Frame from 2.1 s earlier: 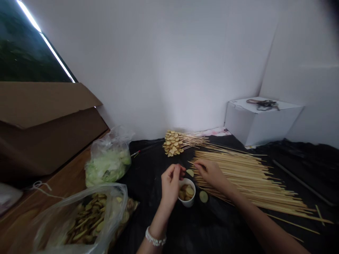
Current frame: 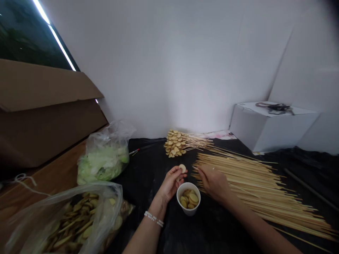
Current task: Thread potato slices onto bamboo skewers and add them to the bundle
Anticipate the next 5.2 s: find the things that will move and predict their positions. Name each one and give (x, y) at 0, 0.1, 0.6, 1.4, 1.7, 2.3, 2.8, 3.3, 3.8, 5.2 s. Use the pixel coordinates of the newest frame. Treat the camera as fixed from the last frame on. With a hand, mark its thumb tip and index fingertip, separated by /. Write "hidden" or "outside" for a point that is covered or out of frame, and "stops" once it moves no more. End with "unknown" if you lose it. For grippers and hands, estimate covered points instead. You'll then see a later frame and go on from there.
bamboo skewer: (217, 186) (218, 188) (230, 176) (217, 189) (215, 179) (210, 175) (213, 179) stops
large round potato slice: hidden hidden hidden (193, 190) (194, 181) (189, 191) stops
small round potato slice: (182, 169) (182, 170) (184, 170) (176, 177) (177, 179) (184, 173) (180, 168) stops
right hand: (199, 172)/(196, 170) (201, 172)/(197, 171) (214, 169)/(205, 162) (191, 190)/(196, 193) (191, 175)/(199, 182) (188, 165)/(193, 169) (196, 171)/(193, 171) (194, 174)/(189, 172) (196, 176)/(192, 174) (194, 173)/(192, 173)

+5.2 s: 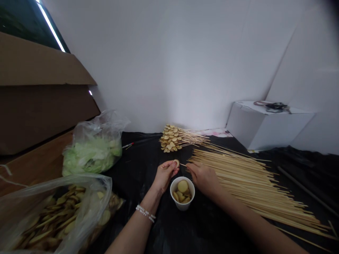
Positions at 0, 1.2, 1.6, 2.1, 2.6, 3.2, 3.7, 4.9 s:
bamboo skewer: (207, 176) (204, 178) (204, 179) (206, 175) (205, 175) (205, 175) (199, 175) (201, 173)
small round potato slice: (176, 163) (179, 166) (180, 166) (175, 163) (176, 164) (176, 163) (181, 167) (184, 165)
left hand: (178, 163)/(177, 163) (180, 166)/(180, 166) (182, 167)/(182, 167) (179, 165)/(177, 163) (180, 166)/(178, 164) (179, 166)/(178, 165) (185, 169)/(183, 169) (170, 162)/(171, 158)
right hand: (189, 168)/(186, 168) (188, 170)/(187, 174) (187, 170)/(186, 174) (190, 168)/(190, 173) (190, 169)/(190, 174) (188, 168)/(189, 173) (187, 170)/(187, 175) (189, 166)/(189, 171)

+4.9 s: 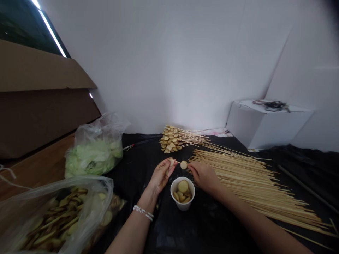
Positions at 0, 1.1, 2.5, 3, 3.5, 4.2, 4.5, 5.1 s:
left hand: (170, 162)/(171, 159) (169, 161)/(169, 158) (173, 163)/(171, 158) (174, 164)/(172, 158) (175, 165)/(173, 159) (177, 167)/(174, 158) (177, 166)/(177, 160) (179, 167)/(178, 162)

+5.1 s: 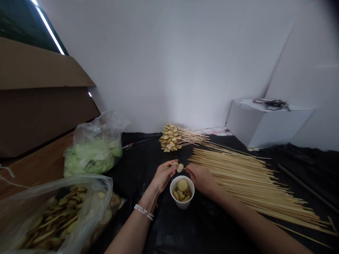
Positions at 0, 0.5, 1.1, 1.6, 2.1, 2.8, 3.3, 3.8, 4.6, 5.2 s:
half-round potato slice: hidden (165, 168) (165, 160) (166, 158) (166, 157) (167, 158) (169, 158) stops
left hand: (178, 166)/(178, 161) (167, 163)/(169, 155) (169, 160)/(169, 156) (169, 160)/(168, 158) (168, 159)/(167, 159) (169, 160)/(169, 159) (171, 161)/(171, 161) (172, 162)/(172, 162) stops

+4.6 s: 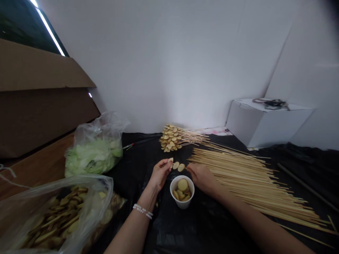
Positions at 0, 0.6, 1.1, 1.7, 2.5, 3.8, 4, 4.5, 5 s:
half-round potato slice: (171, 160) (171, 160) (171, 162) (172, 163) (178, 155) stops
small round potato slice: (181, 167) (181, 167) (181, 167) (180, 167) (186, 160) stops
small round potato slice: (176, 165) (175, 164) (177, 165) (176, 165) (182, 157) stops
left hand: (172, 163)/(170, 161) (173, 163)/(170, 161) (175, 164)/(170, 161) (174, 161)/(176, 164) (184, 177)/(183, 175) (184, 190)/(195, 191) unknown
right hand: (188, 169)/(189, 175) (188, 170)/(188, 175) (188, 170)/(189, 174) (187, 169)/(187, 174) (193, 163)/(192, 168) stops

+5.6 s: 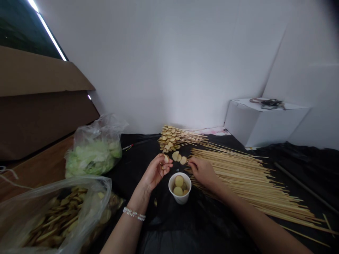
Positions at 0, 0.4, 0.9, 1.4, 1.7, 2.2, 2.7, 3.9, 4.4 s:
bamboo skewer: (201, 169) (198, 171) (197, 173) (197, 173) (197, 174) (197, 173) (196, 174) (202, 163) (221, 147)
half-round potato slice: (175, 156) (171, 161) (170, 163) (170, 163) (170, 164) (169, 163) (169, 164) (179, 149) (199, 135)
small round potato slice: (183, 160) (179, 165) (179, 166) (179, 167) (179, 167) (178, 167) (178, 167) (184, 153) (204, 139)
small round potato slice: (179, 158) (175, 163) (174, 164) (174, 165) (175, 165) (174, 165) (173, 165) (181, 150) (201, 137)
small potato piece: (166, 159) (160, 159) (164, 159) (164, 160) (165, 160) (165, 160) (165, 161) (174, 146) (195, 132)
left hand: (167, 158)/(166, 158) (161, 160)/(160, 159) (164, 161)/(164, 160) (165, 161)/(164, 160) (166, 161)/(165, 160) (167, 161)/(165, 161) (166, 162)/(165, 163) (160, 157)/(166, 159) (163, 159)/(167, 160)
right hand: (190, 163)/(189, 167) (186, 167)/(184, 170) (185, 169)/(184, 171) (185, 169)/(184, 173) (185, 169)/(184, 174) (185, 169)/(184, 173) (186, 170)/(187, 176) (193, 158)/(191, 163) (211, 142)/(209, 144)

